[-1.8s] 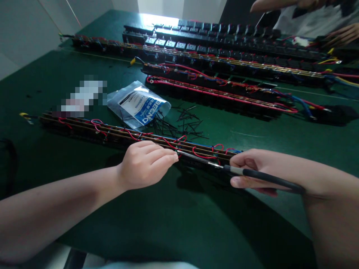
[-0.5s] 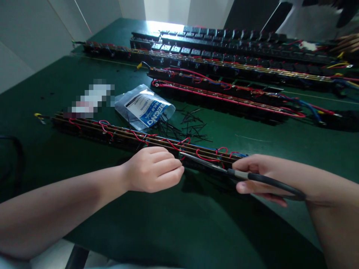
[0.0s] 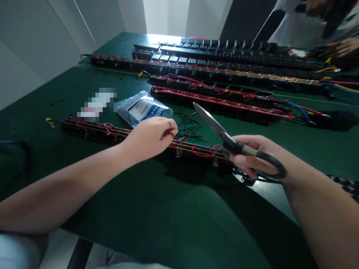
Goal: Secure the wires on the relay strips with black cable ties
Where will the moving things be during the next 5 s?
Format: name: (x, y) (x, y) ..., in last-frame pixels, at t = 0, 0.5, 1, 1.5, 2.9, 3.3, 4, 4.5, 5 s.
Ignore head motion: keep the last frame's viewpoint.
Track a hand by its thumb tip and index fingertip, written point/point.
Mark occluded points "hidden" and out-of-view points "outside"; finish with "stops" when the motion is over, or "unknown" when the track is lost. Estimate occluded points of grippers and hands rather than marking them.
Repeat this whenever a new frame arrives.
scissors with black and gray handles: (233, 145) (237, 123) (217, 127) (216, 132) (211, 150) (204, 149) (201, 150) (198, 149) (199, 147)
left hand: (175, 134)/(174, 138) (184, 136)/(176, 138) (184, 138)/(182, 141) (184, 135)/(182, 138) (184, 129)/(183, 130) (186, 131)/(185, 132) (188, 133)/(187, 133) stops
right hand: (224, 161)/(230, 159) (217, 136)/(232, 132) (202, 137)/(216, 135) (201, 141)/(213, 137) (210, 160)/(222, 156) (202, 158)/(213, 151) (198, 166)/(210, 152) (196, 163)/(208, 150) (199, 160)/(211, 150)

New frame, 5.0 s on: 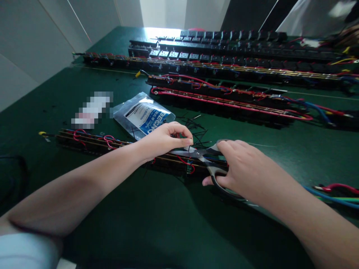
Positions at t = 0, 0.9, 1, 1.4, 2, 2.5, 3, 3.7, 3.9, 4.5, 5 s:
scissors with black and gray handles: (204, 158) (271, 149) (276, 152) (263, 164) (255, 152) (243, 156) (238, 159) (228, 160) (224, 161) (209, 159) (204, 162)
black relay strip with looped red wires: (184, 162) (184, 162) (184, 162) (184, 164) (187, 166) (187, 166) (187, 166) (187, 166) (187, 166) (188, 163) (195, 167)
left hand: (195, 142)/(192, 144) (195, 140)/(192, 140) (196, 146)/(194, 146) (207, 187)/(196, 179) (172, 157)/(168, 151) (175, 156)/(172, 153) (118, 103)/(110, 98) (116, 87)/(115, 86) (167, 112)/(163, 114) (182, 144)/(180, 146) (186, 148)/(186, 149)
right hand: (204, 172)/(218, 161) (262, 157)/(296, 160) (270, 160)/(303, 163) (260, 172)/(277, 176) (246, 168)/(256, 161) (236, 173)/(244, 162) (234, 175)/(242, 165) (224, 175)/(232, 163) (220, 178)/(228, 164) (207, 176)/(216, 158) (202, 181)/(211, 160)

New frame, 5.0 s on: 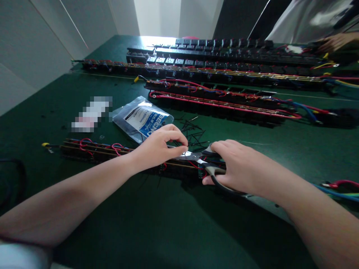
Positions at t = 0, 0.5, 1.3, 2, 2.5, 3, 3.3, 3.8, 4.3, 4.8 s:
scissors with black and gray handles: (203, 161) (204, 165) (201, 162) (232, 142) (224, 152) (220, 156) (220, 156) (212, 162) (202, 163) (203, 163)
black relay strip with looped red wires: (195, 166) (197, 170) (197, 170) (197, 170) (197, 171) (208, 170) (209, 169) (209, 169) (215, 172) (216, 173)
left hand: (186, 148)/(185, 149) (188, 149)/(187, 151) (186, 143)/(184, 144) (185, 148)/(180, 149) (156, 160)/(159, 160) (170, 171)/(171, 163) (179, 159)/(177, 163) (180, 145)/(177, 147) (187, 151)/(185, 152) (187, 147)/(183, 149)
right hand: (202, 179)/(210, 159) (207, 189)/(212, 163) (201, 181)/(213, 160) (232, 157)/(249, 144) (227, 171)/(233, 150) (235, 167)/(235, 155) (231, 169)/(231, 153) (215, 185)/(219, 160) (203, 186)/(210, 161) (205, 180)/(214, 162)

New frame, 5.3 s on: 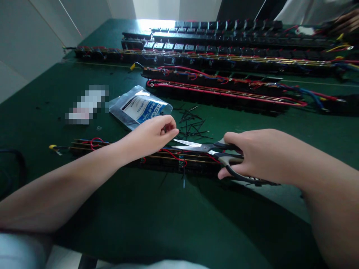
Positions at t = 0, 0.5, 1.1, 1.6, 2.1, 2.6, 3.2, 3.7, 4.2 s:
scissors with black and gray handles: (215, 152) (216, 150) (215, 151) (209, 151) (201, 152) (196, 151) (197, 149) (253, 137) (277, 169)
black relay strip with looped red wires: (216, 161) (216, 161) (216, 161) (219, 161) (230, 165) stops
left hand: (178, 130)/(174, 133) (161, 138)/(155, 143) (165, 140)/(160, 140) (171, 140)/(168, 143) (181, 141)/(180, 145) (180, 140)/(180, 143) (175, 128)/(173, 130) (172, 132)/(174, 133) (198, 175)/(200, 175)
right hand: (219, 170)/(230, 153) (219, 170)/(233, 153) (217, 170)/(232, 154) (211, 175)/(220, 151) (201, 172)/(211, 148) (201, 163)/(207, 146) (207, 157)/(212, 148) (243, 162)/(260, 148) (309, 186)/(285, 187)

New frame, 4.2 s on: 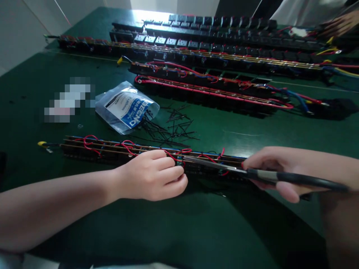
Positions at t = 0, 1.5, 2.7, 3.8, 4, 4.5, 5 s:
scissors with black and gray handles: (255, 173) (247, 179) (246, 183) (223, 187) (197, 208) (195, 203) (196, 215)
left hand: (180, 177)/(182, 177) (177, 172)/(178, 181) (180, 175)/(181, 177) (171, 190)/(163, 185) (158, 163)/(160, 163) (172, 166)/(172, 145) (171, 161)/(173, 146)
right hand: (278, 194)/(263, 190) (246, 202)/(263, 193) (246, 202)/(266, 209) (214, 202)/(230, 192) (200, 210)/(208, 208) (206, 213)/(208, 207) (233, 190)/(231, 176)

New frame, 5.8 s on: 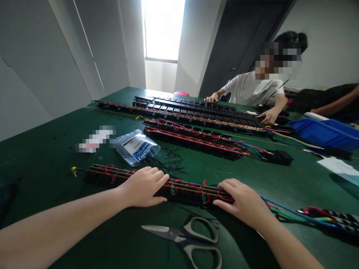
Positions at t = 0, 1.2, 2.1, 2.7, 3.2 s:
black relay strip with looped red wires: (197, 194) (196, 159) (196, 131) (195, 136) (196, 140)
left hand: (165, 196)/(168, 177) (164, 161)/(164, 144) unknown
right hand: (214, 198)/(218, 191) (231, 170)/(237, 156) (224, 136)/(226, 129) (223, 144)/(224, 137) (222, 146)/(222, 141)

